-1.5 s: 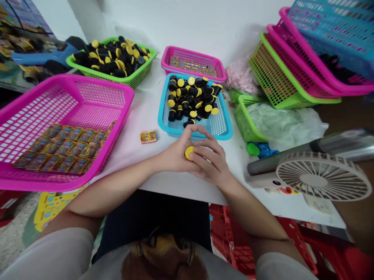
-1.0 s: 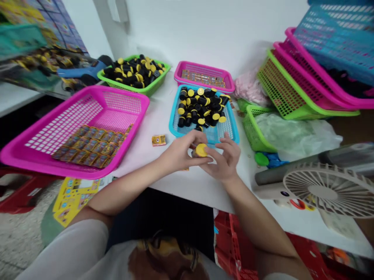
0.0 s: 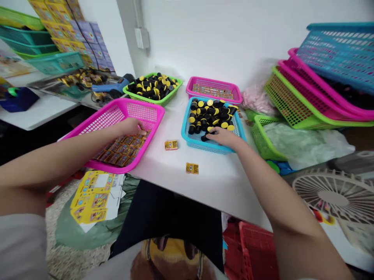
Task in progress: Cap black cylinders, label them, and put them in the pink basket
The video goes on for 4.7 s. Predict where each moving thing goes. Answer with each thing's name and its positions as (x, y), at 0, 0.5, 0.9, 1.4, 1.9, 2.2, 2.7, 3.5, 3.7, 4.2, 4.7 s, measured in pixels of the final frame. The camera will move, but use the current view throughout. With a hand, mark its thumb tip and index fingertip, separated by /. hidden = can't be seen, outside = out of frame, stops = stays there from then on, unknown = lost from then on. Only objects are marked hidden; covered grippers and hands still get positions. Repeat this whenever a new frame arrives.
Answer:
black cylinder with yellow cap: hidden (205, 134) (221, 135) (220, 138) (227, 139) (231, 145) (224, 147) (217, 153) (216, 146) (211, 141) (210, 150)
yellow printed label sleeve: (192, 168) (195, 169) (197, 198) (196, 174) (212, 146) (208, 147) (210, 145) (210, 153) (209, 146) (206, 142) (207, 152)
left hand: (146, 134)/(141, 132) (197, 184)/(196, 166) (188, 198)/(195, 193) (191, 175)/(195, 182) (219, 139)/(201, 147) (209, 136)/(202, 149) (216, 150)/(202, 149) (220, 161)/(213, 141) (219, 155)/(209, 134) (218, 151)/(203, 122) (219, 160)/(220, 135)
right hand: (206, 135)/(208, 136) (202, 139)/(205, 136) (217, 139)/(221, 133) (218, 143)/(218, 134) (224, 142)/(230, 132) (232, 146)/(233, 139) (222, 149)/(225, 143) (220, 147)/(225, 158) (224, 146)/(219, 142) (210, 154)/(217, 140) (203, 159)/(213, 146)

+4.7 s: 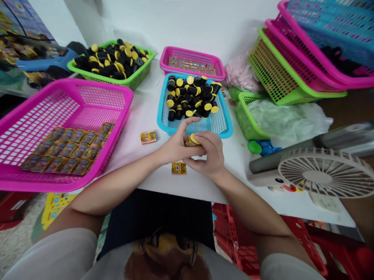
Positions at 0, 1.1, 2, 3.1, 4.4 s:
black cylinder with yellow cap: (192, 141) (186, 140) (185, 157) (93, 122) (99, 126)
black cylinder with yellow cap: hidden hidden hidden (191, 115) (219, 123)
yellow printed label sleeve: (179, 168) (179, 168) (179, 168) (179, 168) (197, 122)
left hand: (203, 151)/(202, 121) (195, 142)/(187, 115) (194, 156)/(189, 128) (105, 123)/(104, 121) (211, 127)/(194, 119)
right hand: (186, 151)/(194, 136) (184, 144)/(182, 138) (182, 157)/(179, 152) (188, 123)/(188, 113) (219, 128)/(225, 123)

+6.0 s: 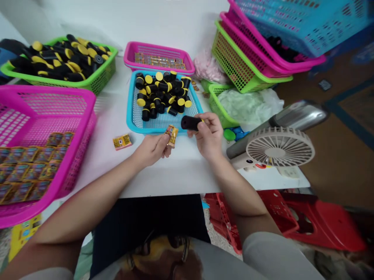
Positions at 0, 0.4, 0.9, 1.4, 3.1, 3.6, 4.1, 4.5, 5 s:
black cylinder with yellow cap: (192, 123) (187, 128) (186, 133) (189, 124) (194, 143) (189, 143) (164, 135) (161, 150) (161, 149)
yellow printed label sleeve: (171, 136) (177, 139) (174, 137) (175, 136) (165, 143) (166, 142) (167, 141) hidden hidden
left hand: (170, 134)/(169, 151) (171, 140)/(175, 144) (166, 135)/(176, 123) (167, 136)/(176, 122) unknown
right hand: (199, 125)/(199, 119) (195, 129)/(195, 121) (189, 137)/(192, 127) (196, 124)/(197, 117) (172, 148)/(174, 134) (177, 154)/(172, 138) (167, 150)/(165, 129) (164, 157)/(161, 150) (164, 156)/(157, 151)

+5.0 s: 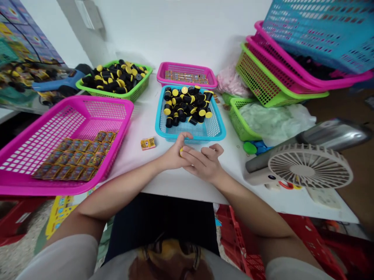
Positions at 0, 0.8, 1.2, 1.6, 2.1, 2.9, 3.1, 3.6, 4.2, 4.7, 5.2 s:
black cylinder with yellow cap: (183, 152) (182, 155) (80, 120) (84, 133) hidden hidden hidden (94, 135) stops
black cylinder with yellow cap: hidden hidden hidden hidden (196, 116) (210, 125) (209, 125) (211, 125) (201, 142) (198, 144) (192, 145)
yellow printed label sleeve: hidden hidden hidden hidden hidden hidden (150, 147) (189, 144) (191, 149) (190, 148) (184, 146)
left hand: (196, 163)/(191, 142) (193, 162)/(181, 144) (101, 131)/(98, 123) (95, 138)/(94, 131) (152, 159)/(157, 155) unknown
right hand: (184, 159)/(179, 154) (190, 156)/(192, 152) (192, 149)/(188, 145) (194, 142)/(189, 144) (194, 123)/(195, 111) (204, 134)/(200, 131) (201, 136)/(201, 132) (210, 132)/(214, 122) (203, 145)/(200, 134) (199, 147)/(196, 137) (195, 152)/(193, 139)

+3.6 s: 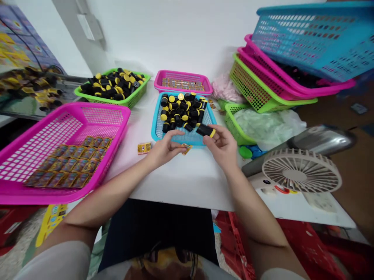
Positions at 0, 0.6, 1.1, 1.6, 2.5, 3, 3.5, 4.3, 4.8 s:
black cylinder with yellow cap: (205, 131) (196, 147) (193, 149) (188, 150) (188, 153) (182, 147) (180, 155) (179, 158) (156, 161)
yellow printed label sleeve: (185, 149) (187, 154) (186, 153) (179, 152) (178, 155) (180, 154) (178, 158) (176, 161) (151, 163)
left hand: (186, 148)/(183, 134) (183, 155)/(185, 136) (187, 155)/(183, 132) (189, 158)/(179, 128) (188, 161)/(180, 146) (187, 152)/(178, 136) (190, 160)/(184, 148) (189, 164)/(181, 149) (167, 168)/(160, 158)
right hand: (205, 138)/(208, 127) (197, 150)/(195, 139) (194, 152)/(191, 142) (191, 157)/(189, 144) (192, 159)/(189, 145) (181, 161)/(180, 142) (178, 163)/(178, 146) (177, 166)/(173, 160) (182, 160)/(180, 156)

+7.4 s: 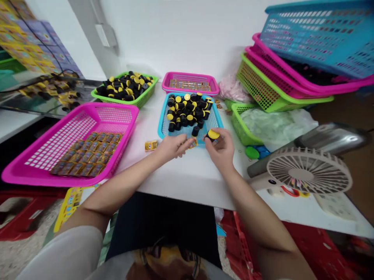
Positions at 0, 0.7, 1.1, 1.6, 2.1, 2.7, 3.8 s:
black cylinder with yellow cap: (212, 137) (201, 147) (198, 145) (197, 151) (197, 153) (188, 154) (185, 155)
yellow printed label sleeve: (192, 143) (189, 154) (186, 150) (187, 156) (188, 156) (188, 161) hidden
left hand: (195, 142)/(183, 150) (187, 149)/(186, 159) (197, 151)/(192, 157) (196, 159)/(194, 158) (198, 160)/(194, 156) (198, 154)/(195, 153) (196, 163)/(188, 147)
right hand: (205, 139)/(211, 131) (199, 150)/(212, 152) (197, 151)/(207, 152) (193, 154)/(195, 146) (206, 142)/(204, 144) (190, 163)/(187, 144) (185, 165)/(180, 156)

